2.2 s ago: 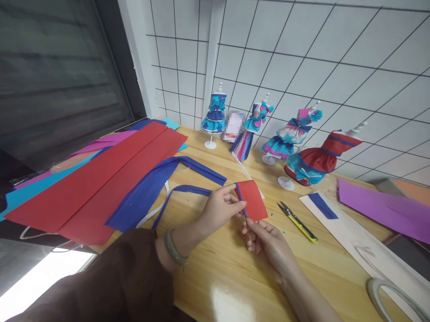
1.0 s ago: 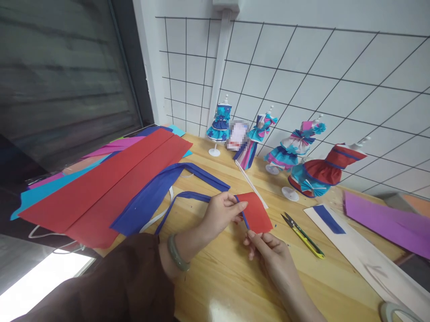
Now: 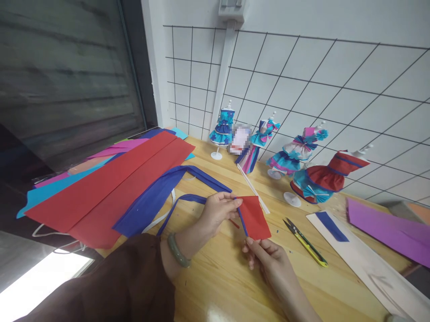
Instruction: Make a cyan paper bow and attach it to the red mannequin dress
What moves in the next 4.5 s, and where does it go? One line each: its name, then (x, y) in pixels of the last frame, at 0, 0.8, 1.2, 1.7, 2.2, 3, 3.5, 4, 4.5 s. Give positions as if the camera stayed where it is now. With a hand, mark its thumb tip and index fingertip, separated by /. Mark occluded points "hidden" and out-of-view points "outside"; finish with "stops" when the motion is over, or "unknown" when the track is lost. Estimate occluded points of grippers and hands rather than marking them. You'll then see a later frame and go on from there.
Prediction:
red paper piece with blue trim: (254, 217) (257, 217) (255, 219) (264, 237) (261, 236) (257, 264) (256, 260) (253, 261) (254, 242)
left hand: (243, 201)/(237, 199) (254, 213)/(252, 216) (250, 208)/(251, 211) (261, 231)/(258, 234) (263, 229)/(257, 233) (265, 249)/(257, 254) (263, 247)/(251, 252) (264, 247)/(252, 252) (262, 230)/(255, 239)
right hand: (246, 240)/(244, 251) (248, 238)/(245, 250) (258, 243)/(250, 243) (285, 231)/(263, 221) (286, 227)/(277, 225) (269, 235)/(262, 236) (273, 237)/(269, 249) (261, 238)/(256, 246) (285, 229)/(277, 227)

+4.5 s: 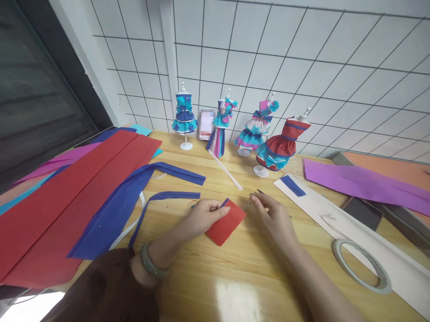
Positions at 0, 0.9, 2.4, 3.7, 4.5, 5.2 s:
red paper piece with blue trim: (226, 223) (214, 205) (220, 216) (222, 219) (223, 224) (224, 223)
yellow and black thread snips: (264, 194) (250, 204) (249, 206) (244, 204) (244, 207) (240, 203)
left hand: (231, 209)/(228, 219) (215, 188)/(218, 195) (226, 208)/(230, 204) (228, 212)/(232, 206) (230, 217)/(234, 211) (230, 217)/(233, 213)
right hand: (254, 202)/(249, 201) (248, 209)/(244, 201) (250, 211)/(243, 199) (248, 213)/(240, 202) (245, 216)/(238, 200) (245, 215)/(236, 202)

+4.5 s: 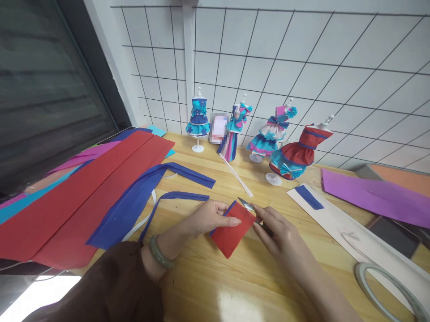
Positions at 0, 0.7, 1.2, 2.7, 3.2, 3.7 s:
red paper piece with blue trim: (232, 230) (233, 229) (235, 232) (235, 223) (241, 222) (242, 221)
yellow and black thread snips: (255, 214) (251, 210) (250, 211) (287, 222) stops
left hand: (240, 223)/(244, 217) (239, 223)/(243, 219) (243, 228)/(246, 222) (240, 215)/(243, 213) (242, 217)/(239, 214) (239, 214)/(233, 216)
right hand: (256, 223)/(248, 207) (256, 223)/(247, 208) (255, 224)/(245, 208) (245, 219)/(241, 224) (246, 218)/(241, 220) (248, 218)/(244, 223)

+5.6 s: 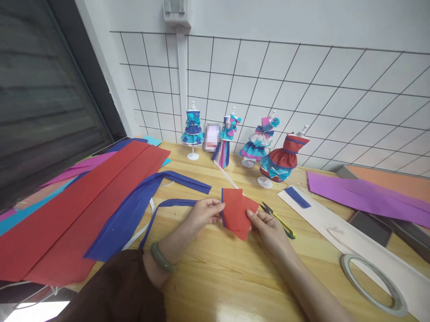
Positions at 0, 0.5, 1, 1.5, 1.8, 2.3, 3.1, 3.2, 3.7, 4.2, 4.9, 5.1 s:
red paper piece with blue trim: (239, 214) (239, 220) (241, 220) (236, 225) (236, 226) (237, 227) (239, 233) (239, 233) (240, 235) (242, 242) (242, 240) (242, 238)
left hand: (228, 205)/(228, 208) (233, 214)/(231, 219) (237, 217)/(235, 215) (234, 211)/(236, 210) (235, 214)/(237, 212) (236, 215)/(239, 212) (241, 225)/(236, 229) (240, 225)/(235, 229) (241, 226)/(235, 231) (245, 240)/(235, 241) (244, 237)/(239, 239) (245, 239)/(245, 237)
right hand: (248, 212)/(244, 222) (247, 214)/(240, 221) (246, 216)/(239, 215) (240, 220)/(234, 217) (241, 219)/(236, 223) (241, 219)/(236, 221) (243, 217)/(241, 218) (242, 217)/(240, 217) (243, 217)/(241, 214) (244, 216)/(243, 220) (248, 213)/(244, 213) (246, 214)/(244, 215)

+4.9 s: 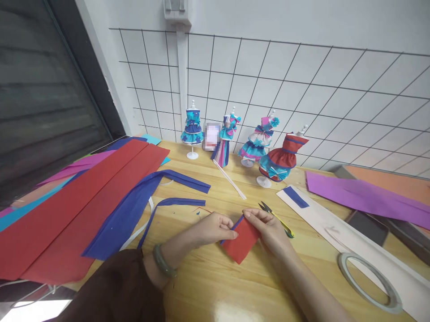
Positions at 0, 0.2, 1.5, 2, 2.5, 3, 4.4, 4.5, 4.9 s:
red paper piece with blue trim: (241, 239) (241, 237) (226, 205) (230, 207) (238, 219) (240, 221) (251, 221) (250, 223) (250, 227)
yellow and black thread snips: (278, 220) (278, 220) (257, 218) (261, 216) hidden hidden (278, 229) stops
wide dark blue paper strip: (132, 203) (132, 203) (132, 203) (132, 203) (132, 203) (132, 203) (159, 206) (155, 209) (155, 189)
left hand: (243, 236)/(237, 238) (244, 238)/(244, 235) (228, 205)/(229, 202) (231, 208)/(234, 203) (239, 219)/(243, 213) (236, 214)/(234, 218) (217, 198)/(216, 188) (197, 188)/(196, 178) (167, 161)/(168, 161)
right hand: (247, 212)/(243, 212) (245, 213)/(243, 214) (249, 216)/(246, 225) (253, 218)/(257, 216) (243, 216)/(234, 211) (242, 216)/(235, 212) (246, 212)/(246, 214) (246, 213)/(247, 216) (245, 218)/(245, 219)

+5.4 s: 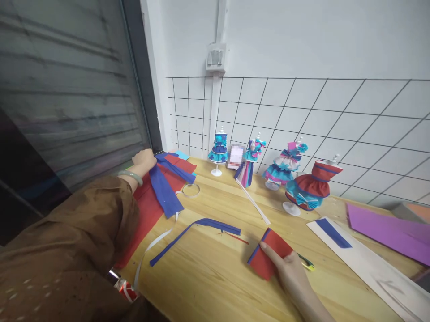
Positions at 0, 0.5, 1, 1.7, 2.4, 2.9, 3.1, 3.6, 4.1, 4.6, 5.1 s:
red paper piece with blue trim: (269, 253) (273, 254) (272, 252) (263, 250) (250, 226) (258, 233) (260, 237) (259, 237) (252, 226) stops
yellow and black thread snips: (303, 260) (303, 260) (303, 260) (293, 253) (284, 248) (283, 252) (284, 253) (282, 253) (285, 259) (280, 258) (281, 256)
wide dark blue paper strip: (173, 194) (161, 188) stops
right hand: (261, 245)/(260, 247) (266, 245)/(266, 246) (264, 242)/(266, 245) (274, 235)/(269, 239) (285, 244)/(279, 245) (268, 235)/(277, 254) (263, 237)/(277, 252) (264, 236)/(273, 251) (275, 243)/(275, 258) (274, 245)/(269, 257) (274, 242)/(270, 257)

